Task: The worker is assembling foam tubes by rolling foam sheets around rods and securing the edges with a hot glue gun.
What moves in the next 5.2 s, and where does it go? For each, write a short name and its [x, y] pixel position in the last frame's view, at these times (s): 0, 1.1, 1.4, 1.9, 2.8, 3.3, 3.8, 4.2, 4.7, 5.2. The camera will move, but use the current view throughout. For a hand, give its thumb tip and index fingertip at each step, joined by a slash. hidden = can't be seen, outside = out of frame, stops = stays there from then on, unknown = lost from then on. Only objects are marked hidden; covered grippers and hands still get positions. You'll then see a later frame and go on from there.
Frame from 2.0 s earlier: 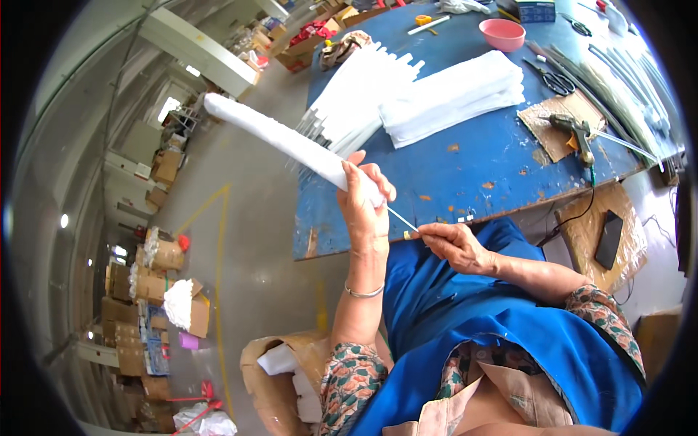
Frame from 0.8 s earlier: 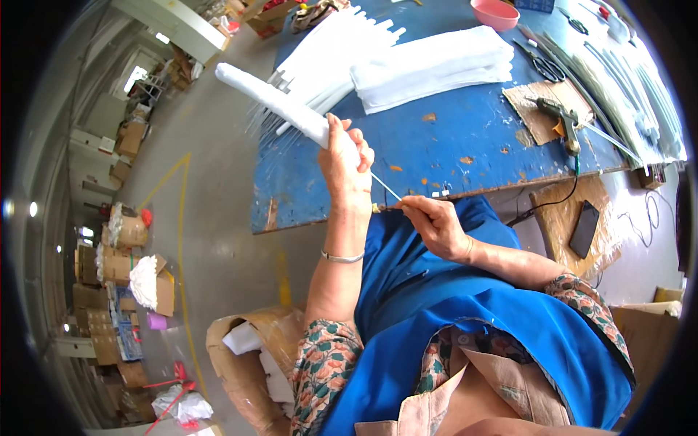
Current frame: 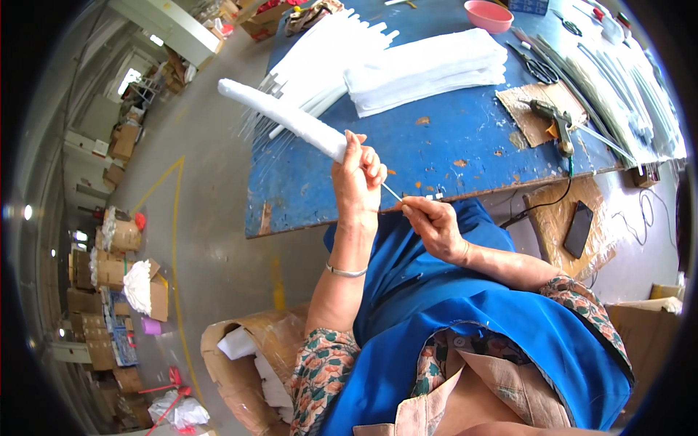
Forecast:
white foam-wrapped rod: [300, 123] [281, 180] [290, 196] [307, 170] [628, 57] [636, 80] hidden hidden hidden hidden
left hand: [345, 132]/[363, 137] [201, 187]/[244, 142] [186, 163]/[204, 135] [212, 205]/[217, 211] [421, 155]/[418, 165] [439, 179]/[434, 183] [448, 185]/[438, 182] [466, 200]/[467, 184] [463, 242]/[459, 216] [446, 255]/[442, 235]
right hand: [405, 209]/[399, 206] [426, 227]/[420, 240] [449, 233]/[443, 245] [450, 222]/[444, 234] [646, 143]/[643, 140] [662, 145]/[662, 143] [630, 106]/[637, 96] [530, 188]/[523, 176] [463, 224]/[459, 214] [450, 240]/[443, 234]

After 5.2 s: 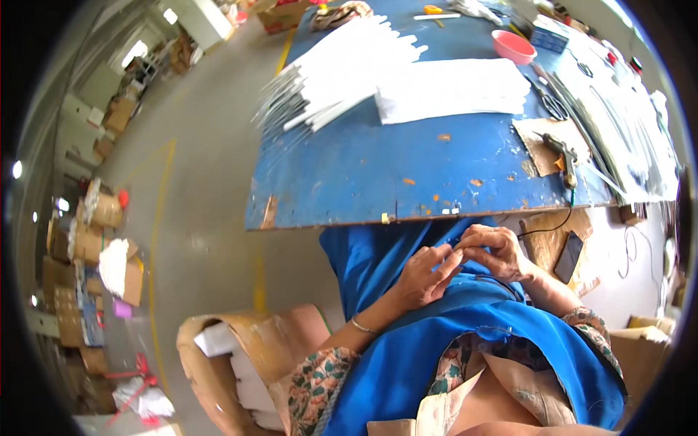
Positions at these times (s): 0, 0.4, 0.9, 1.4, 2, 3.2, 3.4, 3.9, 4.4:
white foam sheet: [453, 85] [453, 85] [453, 85] [453, 85] [453, 85] [409, 58] [327, 63] [412, 115] [424, 184]
left hand: [455, 269]/[460, 249] [439, 270]/[449, 246] [441, 269]/[447, 247] [377, 307]/[358, 271] [350, 265]/[346, 271] [325, 243]/[314, 230] [367, 189]/[318, 157] [378, 168]/[380, 153] [374, 216]/[371, 183]
right hand: [465, 255]/[459, 248] [455, 248]/[453, 249] [456, 253]/[457, 251] [470, 291]/[455, 273] [475, 85]/[476, 78] [371, 4]/outside [323, 3]/outside [438, 86]/[435, 74] [479, 183]/[485, 163]

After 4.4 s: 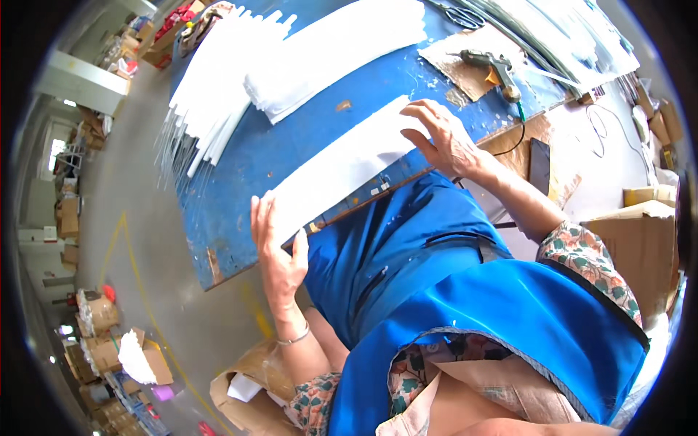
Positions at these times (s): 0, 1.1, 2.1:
left hand: [303, 228]/[282, 198] [331, 197]/[301, 178] [242, 175]/[228, 169]
right hand: [399, 140]/[396, 115] [404, 121]/[409, 113] [395, 140]/[392, 105]

